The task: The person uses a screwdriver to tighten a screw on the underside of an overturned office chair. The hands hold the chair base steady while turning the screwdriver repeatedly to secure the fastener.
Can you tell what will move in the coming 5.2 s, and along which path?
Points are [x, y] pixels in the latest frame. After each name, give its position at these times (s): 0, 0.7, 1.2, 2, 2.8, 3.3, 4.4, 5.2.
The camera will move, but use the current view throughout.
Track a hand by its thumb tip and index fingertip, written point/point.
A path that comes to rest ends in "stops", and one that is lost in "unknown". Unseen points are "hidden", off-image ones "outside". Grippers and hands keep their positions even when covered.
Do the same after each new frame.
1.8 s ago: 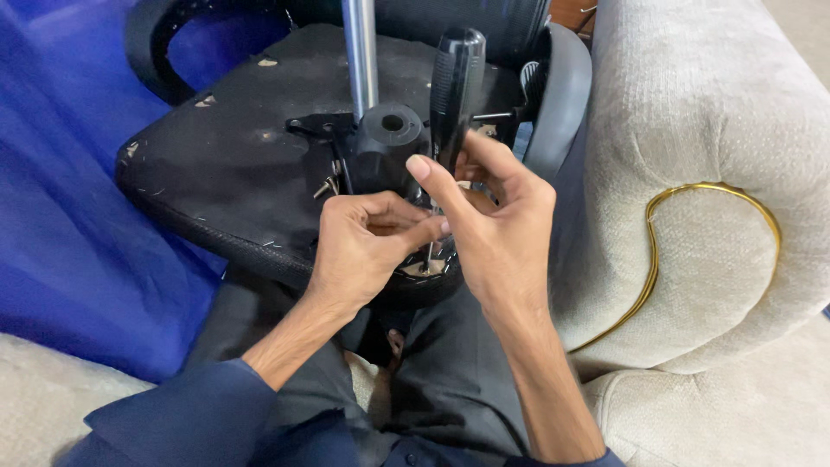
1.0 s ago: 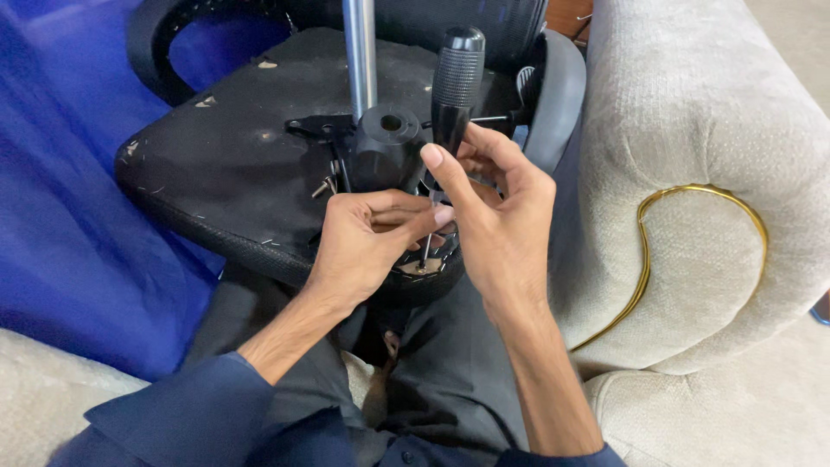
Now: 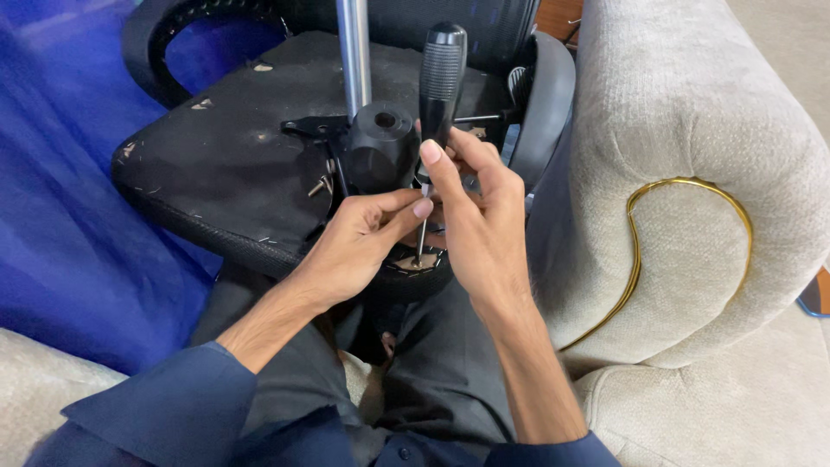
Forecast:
left hand: [427, 205]/[450, 209] [423, 202]/[447, 203] [432, 216]/[438, 208] [433, 212]/[440, 210] [416, 208]/[438, 198] [420, 206]/[436, 201] [429, 220]/[420, 213] [422, 214]/[430, 203]
right hand: [425, 143]/[420, 119] [443, 140]/[450, 112] [431, 135]/[439, 118] [429, 142]/[459, 108] [436, 142]/[441, 109] [429, 142]/[439, 117] [418, 154]/[430, 136] [425, 149]/[428, 131]

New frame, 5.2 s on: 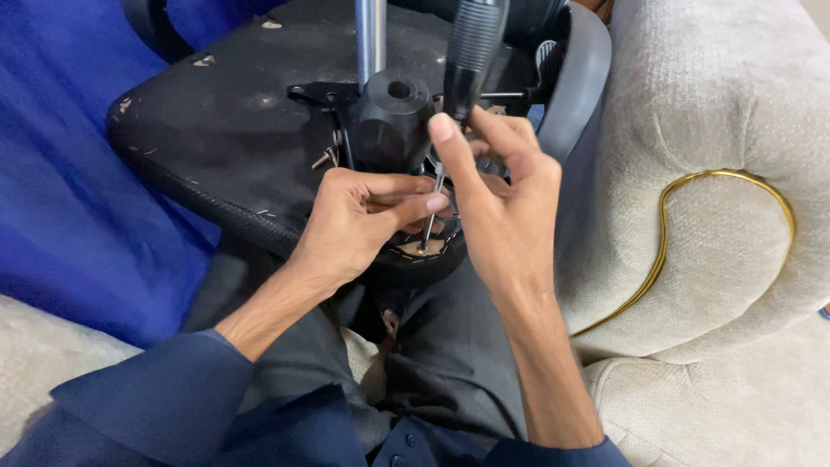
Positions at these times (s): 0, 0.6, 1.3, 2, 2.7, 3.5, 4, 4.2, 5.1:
black-handled screwdriver: [459, 99] [467, 98] [460, 104] [478, 100] [462, 104] [488, 107] [458, 102] [469, 104] [483, 120]
left hand: [434, 200]/[443, 188] [432, 189]/[456, 181] [443, 201]/[443, 194] [445, 205]/[444, 202] [445, 208]/[442, 203] [448, 211]/[446, 200] [442, 201]/[460, 193] [438, 196]/[458, 194] [442, 212]/[445, 197]
right hand: [443, 129]/[447, 107] [463, 127]/[462, 97] [452, 130]/[477, 98] [451, 125]/[469, 108] [430, 133]/[446, 108] [454, 134]/[465, 113] [451, 135]/[467, 106] [481, 127]/[472, 112] [443, 138]/[460, 112]

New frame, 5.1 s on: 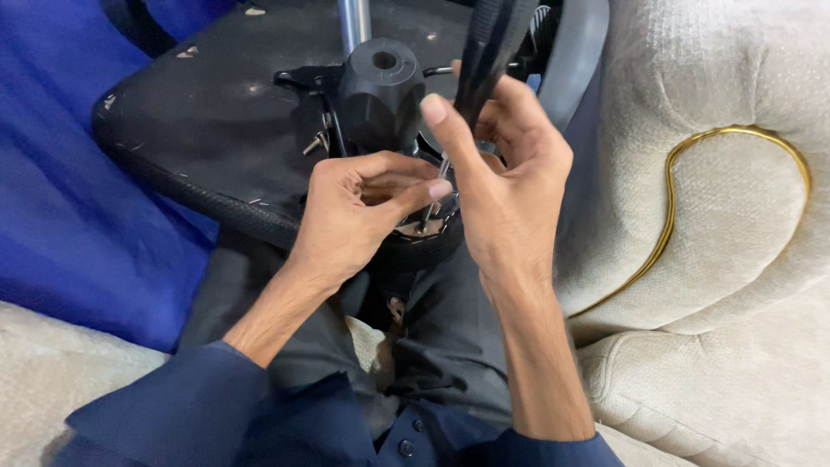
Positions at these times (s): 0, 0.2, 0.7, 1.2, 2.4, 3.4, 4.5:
black-handled screwdriver: [475, 86] [481, 81] [454, 87] [474, 88] [477, 74] [460, 85] [445, 79]
left hand: [436, 189]/[438, 174] [430, 203]/[430, 185] [424, 235]/[416, 212] [422, 229]/[417, 214] [438, 235]/[422, 209] [434, 188]/[440, 169] [434, 179]/[440, 165]
right hand: [432, 105]/[450, 77] [460, 91]/[463, 68] [436, 118]/[467, 74] [439, 110]/[476, 56] [472, 104]/[490, 47] [443, 114]/[463, 78] [446, 114]/[460, 74]

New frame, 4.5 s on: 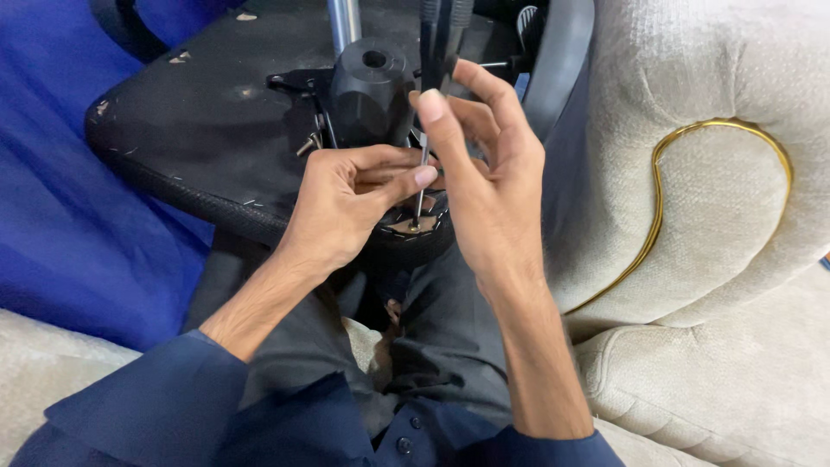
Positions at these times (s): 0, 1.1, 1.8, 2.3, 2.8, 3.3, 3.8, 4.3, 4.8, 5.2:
black-handled screwdriver: [434, 75] [453, 73] [435, 80] [449, 79] [445, 75] [456, 69] [446, 69] [442, 77] [449, 71] [434, 71]
left hand: [427, 175]/[433, 161] [440, 234]/[458, 233] [442, 232]/[460, 246] [443, 238]/[453, 268] [446, 259]/[456, 264] [434, 254]/[451, 249] [415, 178]/[424, 136] [423, 174]/[433, 160] [426, 178]/[442, 164] [428, 178]/[432, 163]
right hand: [434, 108]/[448, 69] [451, 89]/[452, 46] [416, 95]/[441, 52] [420, 97]/[455, 52] [422, 94]/[448, 49] [431, 84]/[450, 40] [445, 95]/[445, 69] [419, 83]/[437, 52] [456, 86]/[446, 58] [410, 100]/[448, 64]

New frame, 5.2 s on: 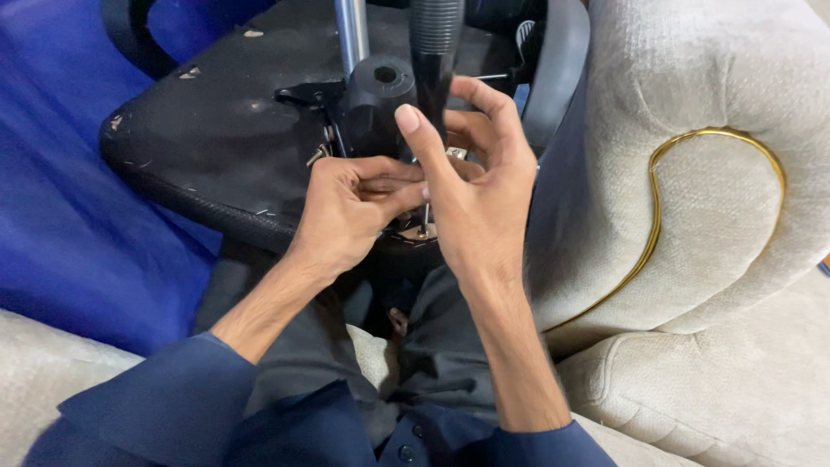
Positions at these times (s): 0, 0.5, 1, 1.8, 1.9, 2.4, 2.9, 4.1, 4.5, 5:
black-handled screwdriver: [433, 91] [438, 93] [456, 96] [443, 93] [440, 97] [430, 91] [423, 95] [426, 88] [428, 101] [427, 96]
left hand: [429, 190]/[433, 175] [422, 184]/[443, 169] [429, 193]/[429, 184] [421, 195]/[428, 182] [421, 195]/[424, 184] [417, 191]/[431, 184] [416, 190]/[433, 188] [416, 181]/[429, 173] [420, 185]/[427, 177] [413, 181]/[427, 164]
right hand: [411, 119]/[445, 84] [440, 113]/[453, 85] [416, 130]/[444, 89] [442, 112]/[434, 87] [421, 125]/[436, 97] [426, 117]/[426, 95] [412, 118]/[431, 90] [420, 113]/[427, 93] [401, 119]/[427, 97] [422, 114]/[433, 96]

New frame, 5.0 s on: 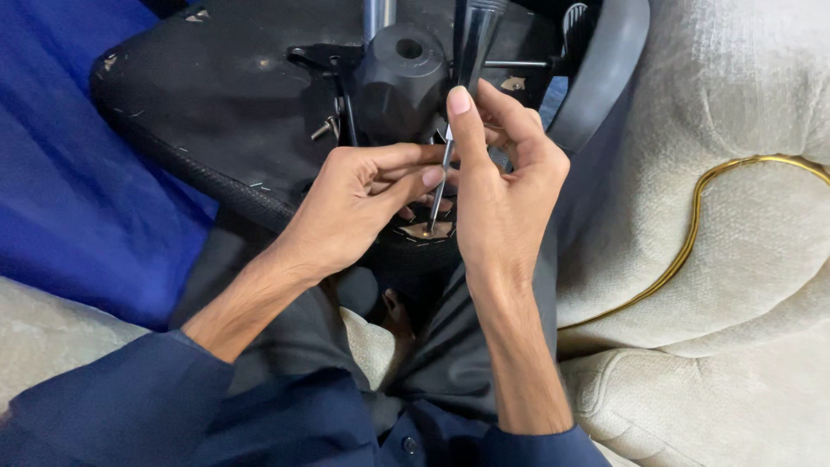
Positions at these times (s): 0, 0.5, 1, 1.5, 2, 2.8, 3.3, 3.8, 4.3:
black-handled screwdriver: [464, 78] [476, 78] [485, 70] [490, 70] [481, 74] [484, 79] [478, 79] [506, 85] [505, 70]
left hand: [436, 175]/[454, 155] [447, 188]/[452, 168] [443, 182]/[464, 164] [447, 192]/[455, 175] [451, 180]/[474, 163] [454, 189]/[451, 180] [448, 185]/[457, 172] [452, 199]/[458, 177] [366, 115]/[375, 133]
right hand: [458, 100]/[471, 79] [451, 96]/[472, 87] [477, 90]/[483, 79] [469, 95]/[471, 80] [471, 97]/[477, 71] [472, 104]/[485, 60] [454, 113]/[471, 71] [452, 108]/[467, 86] [490, 76]/[469, 76]

